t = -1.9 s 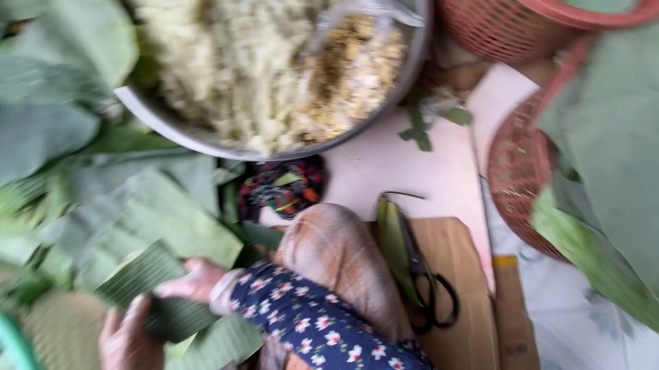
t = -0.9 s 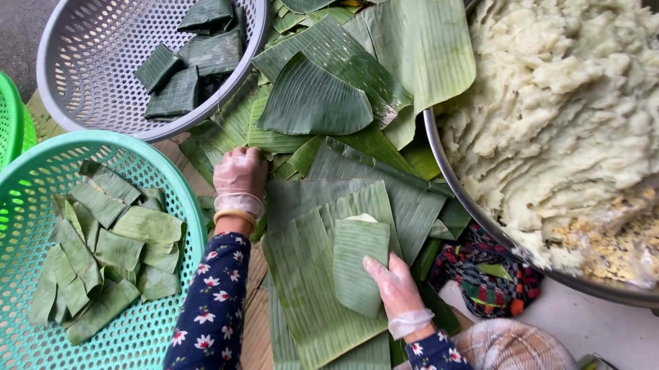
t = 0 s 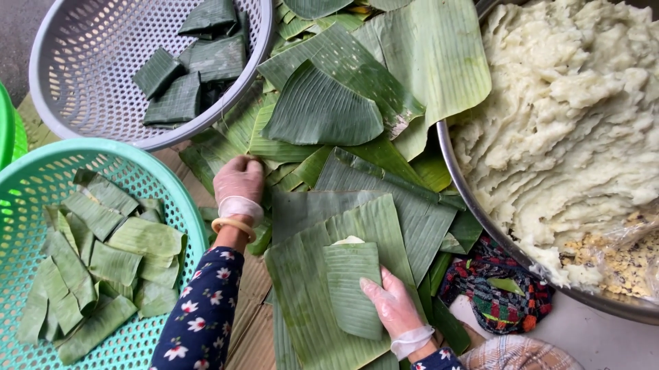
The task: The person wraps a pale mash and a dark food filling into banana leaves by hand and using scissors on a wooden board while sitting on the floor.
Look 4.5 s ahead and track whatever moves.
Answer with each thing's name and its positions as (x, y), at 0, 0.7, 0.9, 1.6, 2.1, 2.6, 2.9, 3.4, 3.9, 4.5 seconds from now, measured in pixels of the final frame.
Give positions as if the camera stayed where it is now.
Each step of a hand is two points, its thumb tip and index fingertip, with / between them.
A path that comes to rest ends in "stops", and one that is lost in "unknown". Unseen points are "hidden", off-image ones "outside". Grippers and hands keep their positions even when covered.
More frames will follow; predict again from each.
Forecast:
folded leaf packet with pale mash: (354, 287) (351, 284) (350, 283) (351, 286) (351, 285) (352, 287) (349, 287) (412, 249) (399, 260) (352, 283)
broad light green banana leaf wrapper: (321, 288) (321, 288) (321, 288) (321, 288) (321, 288) (321, 288) (321, 288) (321, 288) (321, 288) (315, 339)
narrow green banana leaf strip: (280, 147) (280, 147) (280, 147) hidden hidden (307, 170) (217, 148) (330, 292) (318, 279) (318, 279)
ragged light green banana leaf: (239, 134) (241, 125) (242, 128) (249, 152) (240, 147) stops
left hand: (253, 163)/(260, 165) (244, 140)/(239, 150) (248, 150)/(246, 159) (273, 198)/(269, 198) (255, 205)/(266, 174) (299, 178)/(299, 181) (149, 164)/(133, 163) (335, 218)/(337, 205) (318, 288)/(299, 262) (292, 305)/(274, 285)
right hand: (362, 279)/(355, 261) (359, 277)/(352, 259) (358, 276)/(351, 260) (360, 277)/(352, 261) (359, 277)/(352, 260) (361, 278)/(354, 260) (357, 278)/(348, 263) (422, 243)/(423, 237) (407, 252)/(409, 241) (362, 278)/(365, 252)

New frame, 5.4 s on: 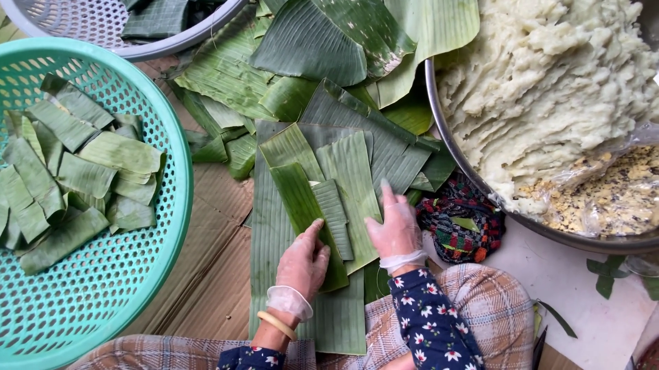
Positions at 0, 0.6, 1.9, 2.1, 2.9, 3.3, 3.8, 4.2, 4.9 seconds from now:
broad light green banana leaf wrapper: (327, 211) (311, 215) (331, 291) (325, 289) (341, 254) (337, 250) (326, 206) outside (188, 5)
left hand: (324, 249)/(320, 221) (300, 220)/(288, 208) (339, 272)/(351, 218) (328, 256)/(333, 201) (329, 250)/(344, 235) (320, 226)/(321, 223) (304, 190)/(313, 172) (148, 2)/outside (105, 126)/(95, 78)
right hand: (367, 218)/(385, 178) (332, 246)/(312, 214) (366, 289)/(333, 246) (356, 323)/(324, 260) (372, 215)/(329, 214) (357, 236)/(347, 216) (347, 182)/(350, 180) (315, 201)/(322, 171) (326, 184)/(317, 169)

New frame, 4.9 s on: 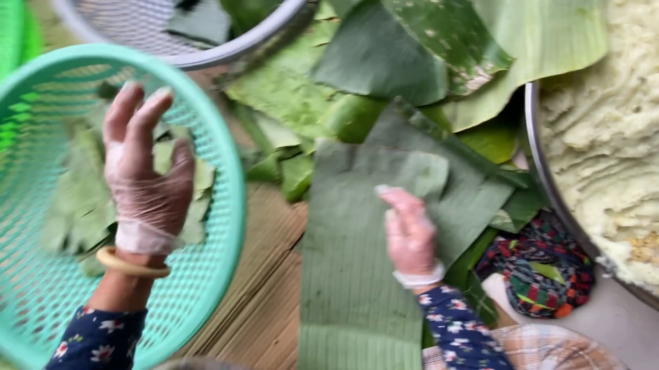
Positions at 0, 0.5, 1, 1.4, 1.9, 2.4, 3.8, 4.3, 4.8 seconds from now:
small folded green leaf packet: hidden (165, 186) (268, 219) (363, 249) (365, 230) (379, 234) (369, 288) (380, 295) (376, 284)
long dark green banana leaf wrapper: (366, 257) (366, 257) (366, 257) (366, 257) (366, 257) (384, 259) (385, 247) (394, 260) (375, 246)
left hand: (180, 144)/(176, 98) (164, 181)/(179, 158) unknown
right hand: (394, 211)/(384, 194) (437, 287)/(427, 266) (422, 296)/(410, 271) (380, 260)/(379, 242) (379, 241)/(383, 225) (403, 251)/(408, 226) (382, 295)/(386, 289) (418, 312)/(444, 269) (408, 288)/(413, 279)

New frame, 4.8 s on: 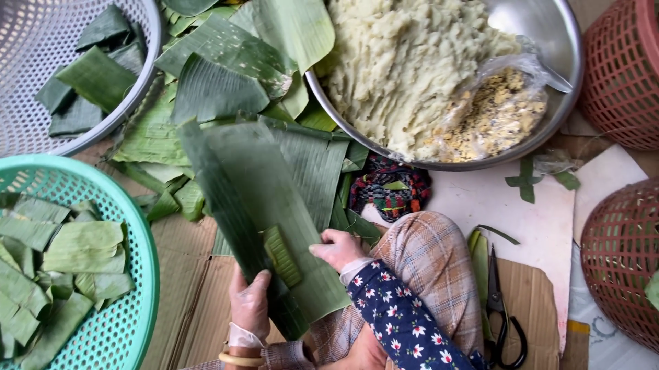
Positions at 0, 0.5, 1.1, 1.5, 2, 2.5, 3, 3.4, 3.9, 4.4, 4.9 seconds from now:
long dark green banana leaf wrapper: (263, 226) (264, 214) (309, 208) (321, 229) (349, 271) (240, 255) (248, 238) (253, 225) (291, 243) (279, 273) (280, 234)
black scissors: (497, 313) (497, 313) (497, 313) (516, 327) (458, 300) (508, 262) (491, 249) (475, 238) stops
dark green banana leaf offcut: hidden hidden hidden hidden (403, 203) (379, 207) (361, 213) outside outside stops
left hand: (269, 271)/(260, 245) (279, 256)/(281, 258) (306, 267)/(303, 251) (293, 297)/(291, 292) (304, 349)/(314, 324) (247, 277)/(247, 273) (254, 255)/(255, 247) (261, 244)/(261, 239) (288, 252)/(296, 241) (267, 252)/(266, 215) (271, 241)/(280, 225)
right hand: (309, 249)/(316, 243) (294, 290)/(287, 264) (470, 350)/(493, 317) (493, 346)/(494, 311) (466, 352)/(446, 295) (493, 279)/(506, 264) (376, 203)/(364, 183) outside (293, 204)/(313, 206) (314, 254)/(274, 242) (301, 195)/(263, 197)

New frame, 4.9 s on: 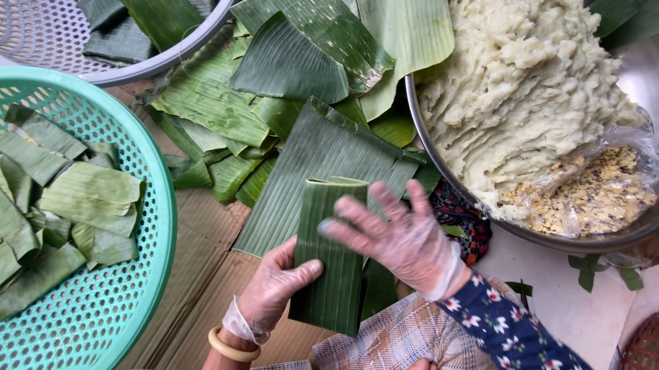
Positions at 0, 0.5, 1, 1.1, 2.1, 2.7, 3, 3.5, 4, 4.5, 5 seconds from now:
long dark green banana leaf wrapper: (329, 257) (330, 271) (321, 249) (309, 225) (160, 5) (159, 15) stops
dark banana leaf with curled edge: (319, 164) (319, 164) (319, 164) (319, 164) (319, 164) (346, 186) (329, 233) (319, 244) stops
pale green folded leaf packet: (93, 198) (93, 198) (93, 198) (93, 198) (93, 198) (93, 198) (93, 198) (93, 198) (113, 175) (299, 240) (317, 249)
left hand: (319, 264)/(330, 245) (320, 254)/(321, 249) (303, 241)/(304, 230) (290, 212)/(293, 203) (184, 11)/outside (272, 185)/(263, 153) (273, 260)/(268, 236) (88, 221)/(91, 211) (98, 183)/(83, 191) (266, 233)/(256, 230) (285, 294)/(269, 262)
right hand: (363, 216)/(335, 218) (348, 248)/(333, 233) (325, 210)/(330, 212) (315, 203)/(318, 189) (286, 205)/(284, 202) (326, 192)/(315, 180) (335, 255)/(328, 228) (336, 252)/(327, 231) (339, 232)/(330, 221) (347, 217)/(331, 211) (335, 247)/(338, 225)

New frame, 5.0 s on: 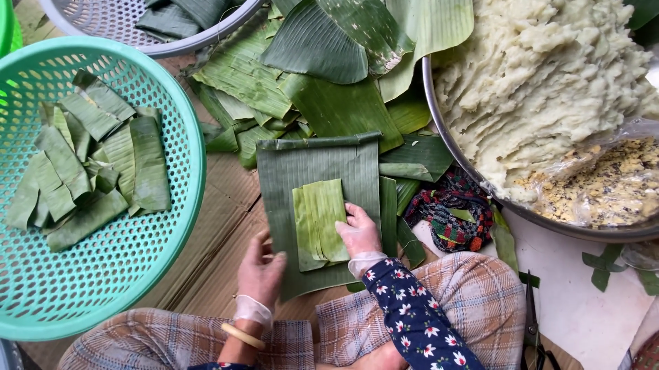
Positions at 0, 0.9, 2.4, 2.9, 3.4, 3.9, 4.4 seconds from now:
black scissors: (533, 329) (533, 329) (533, 329) (511, 325) outside outside (574, 353)
dark banana leaf with curled edge: (321, 211) (321, 207) (377, 295) (412, 303) (456, 327) outside (406, 306)
left hand: (287, 258)/(276, 229) (326, 277)/(334, 260) (332, 333)/(346, 305) (365, 329)/(377, 293) (406, 348)/(416, 320) outside (392, 327)/(394, 306)
right hand: (338, 223)/(343, 205) (326, 239)/(327, 208) (517, 340)/(536, 319) (515, 360)/(527, 348) outside outside (560, 364)/(578, 346)

